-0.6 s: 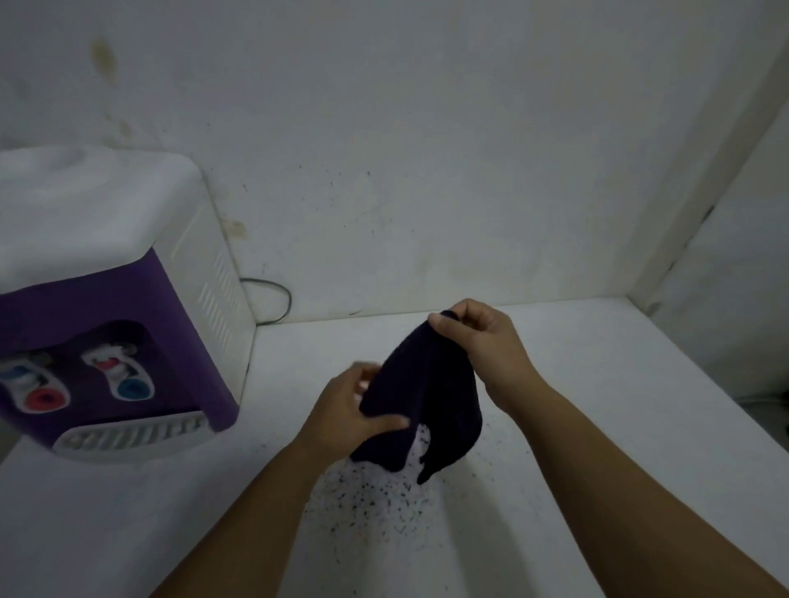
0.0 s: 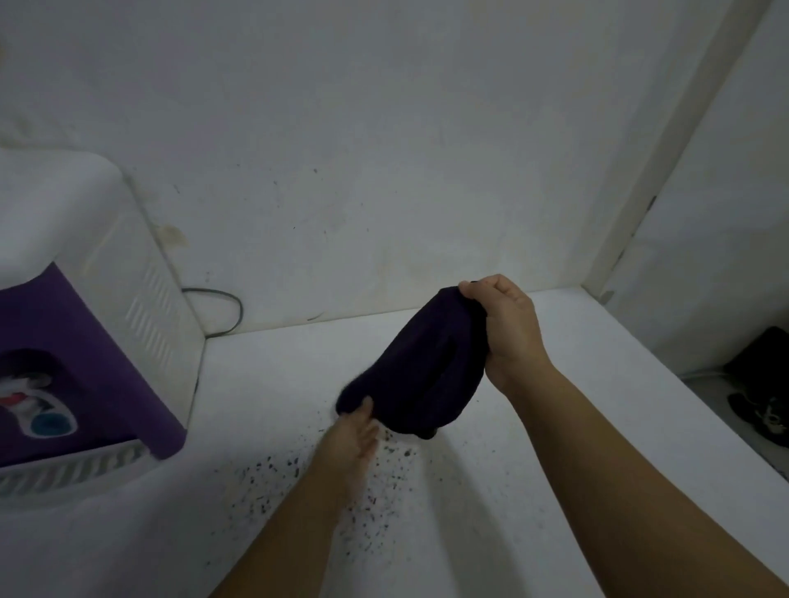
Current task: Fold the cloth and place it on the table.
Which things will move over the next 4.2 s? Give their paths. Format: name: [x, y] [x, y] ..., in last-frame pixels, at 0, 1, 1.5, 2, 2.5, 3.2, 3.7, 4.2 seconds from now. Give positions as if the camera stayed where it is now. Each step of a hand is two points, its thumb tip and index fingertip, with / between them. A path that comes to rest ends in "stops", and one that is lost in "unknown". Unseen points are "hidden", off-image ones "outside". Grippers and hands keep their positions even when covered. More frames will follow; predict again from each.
dark purple cloth: [425, 366] [450, 351] [428, 342] [420, 365] [424, 354] [447, 343] [546, 317] [540, 345]
left hand: [376, 401]/[377, 405] [369, 373]/[370, 343] [346, 324]/[349, 306] [404, 309]/[399, 318] [442, 327]/[436, 305] [405, 316]/[412, 307] [511, 298]/[517, 291] [515, 369]/[528, 363]
right hand: [458, 288]/[469, 297] [525, 308]/[515, 293] [517, 327]/[512, 310] [455, 319]/[458, 316] [431, 313]/[449, 305] [479, 327]/[480, 328] [575, 299]/[577, 298] [580, 366]/[569, 366]

